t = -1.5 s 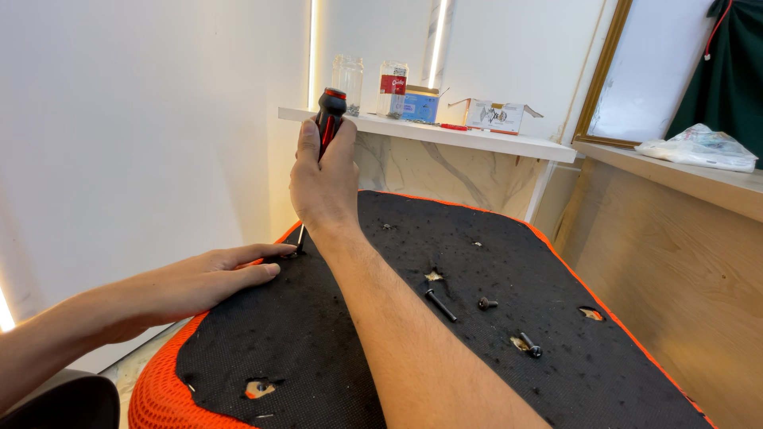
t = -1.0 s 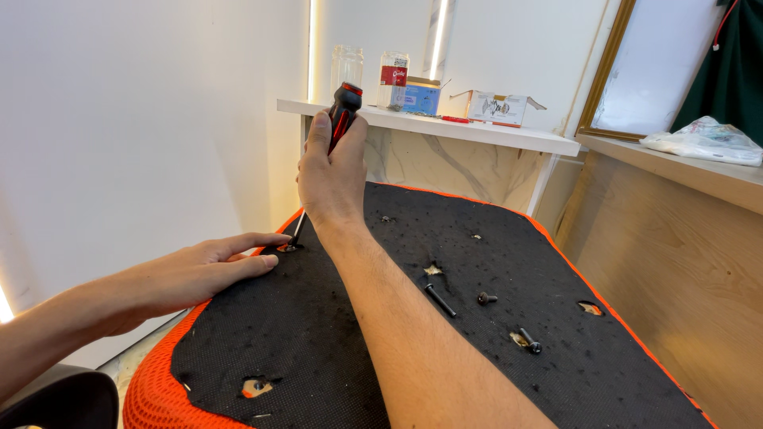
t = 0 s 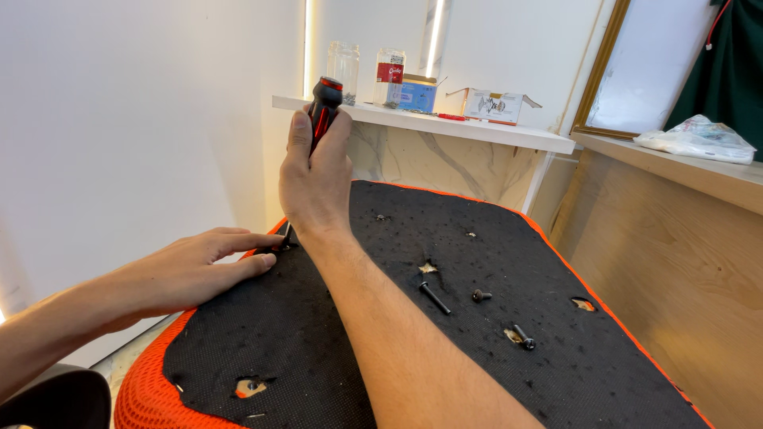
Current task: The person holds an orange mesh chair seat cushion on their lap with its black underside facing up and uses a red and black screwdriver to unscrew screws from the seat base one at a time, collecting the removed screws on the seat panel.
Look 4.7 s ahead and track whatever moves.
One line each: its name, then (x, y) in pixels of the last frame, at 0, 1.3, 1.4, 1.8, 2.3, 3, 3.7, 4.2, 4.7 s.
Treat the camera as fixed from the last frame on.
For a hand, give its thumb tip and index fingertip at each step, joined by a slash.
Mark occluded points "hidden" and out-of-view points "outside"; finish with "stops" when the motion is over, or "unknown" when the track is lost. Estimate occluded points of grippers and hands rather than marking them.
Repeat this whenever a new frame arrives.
red and black screwdriver: (314, 143) (289, 144) (280, 143) (288, 141) (311, 106) (300, 147) (370, 180) (351, 165) (319, 152)
left hand: (274, 257)/(278, 245) (284, 257)/(283, 245) (284, 256)/(284, 248) (283, 210)/(287, 211) (290, 213)/(293, 227) (296, 222)/(301, 232) (297, 240)/(301, 231) (297, 240)/(295, 235) (298, 242)/(291, 234)
right hand: (300, 112)/(307, 118) (281, 95)/(269, 120) (266, 95)/(253, 121) (283, 100)/(261, 127) (291, 58)/(290, 104) (329, 67)/(305, 120) (388, 153)/(362, 172) (371, 138)/(339, 150) (343, 118)/(310, 138)

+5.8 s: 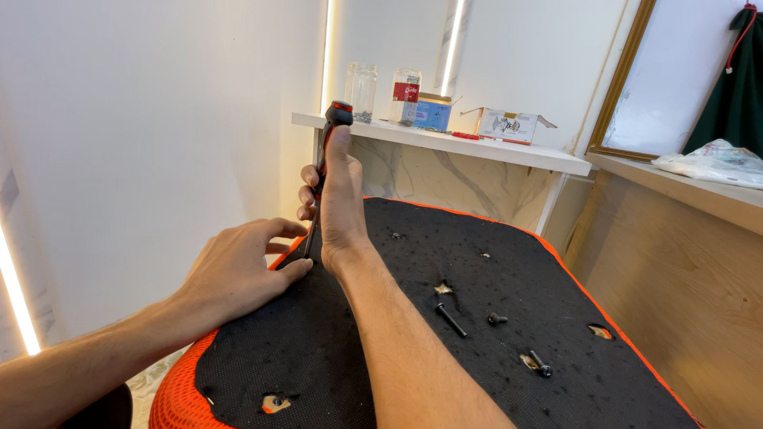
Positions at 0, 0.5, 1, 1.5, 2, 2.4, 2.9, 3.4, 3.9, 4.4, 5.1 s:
red and black screwdriver: (323, 169) (320, 168) (322, 170) (322, 169) (328, 169) (330, 170) (342, 173) (359, 187) stops
left hand: (303, 268)/(303, 233) (309, 267)/(299, 261) (305, 265)/(293, 265) (307, 263)/(295, 263) stops
right hand: (344, 126)/(320, 169) (337, 136)/(318, 156) (354, 132)/(304, 158) (345, 130)/(320, 164) (362, 132)/(310, 157) (366, 135)/(319, 159) (382, 141)/(337, 161) (401, 154)/(363, 169) (408, 150)/(356, 156) (411, 148)/(360, 152) (408, 146)/(358, 149)

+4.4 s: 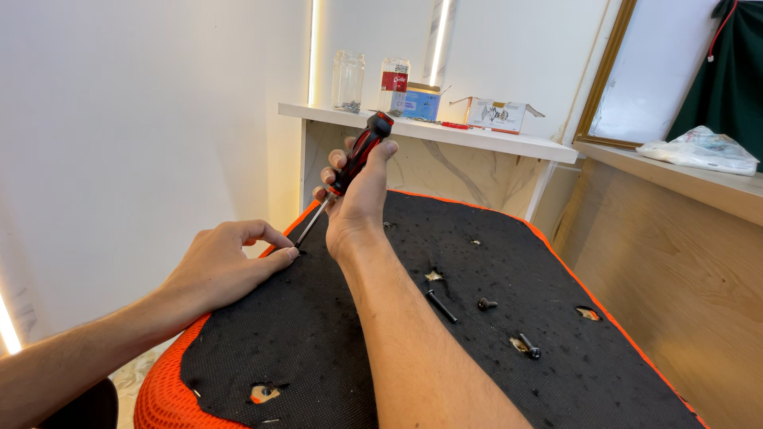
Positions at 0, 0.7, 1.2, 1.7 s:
left hand: (294, 254)/(288, 250) (285, 254)/(283, 250) (271, 248)/(283, 248) (271, 247)/(286, 248)
right hand: (397, 136)/(346, 141) (394, 134)/(344, 138) (374, 131)/(341, 142) (382, 129)/(334, 137)

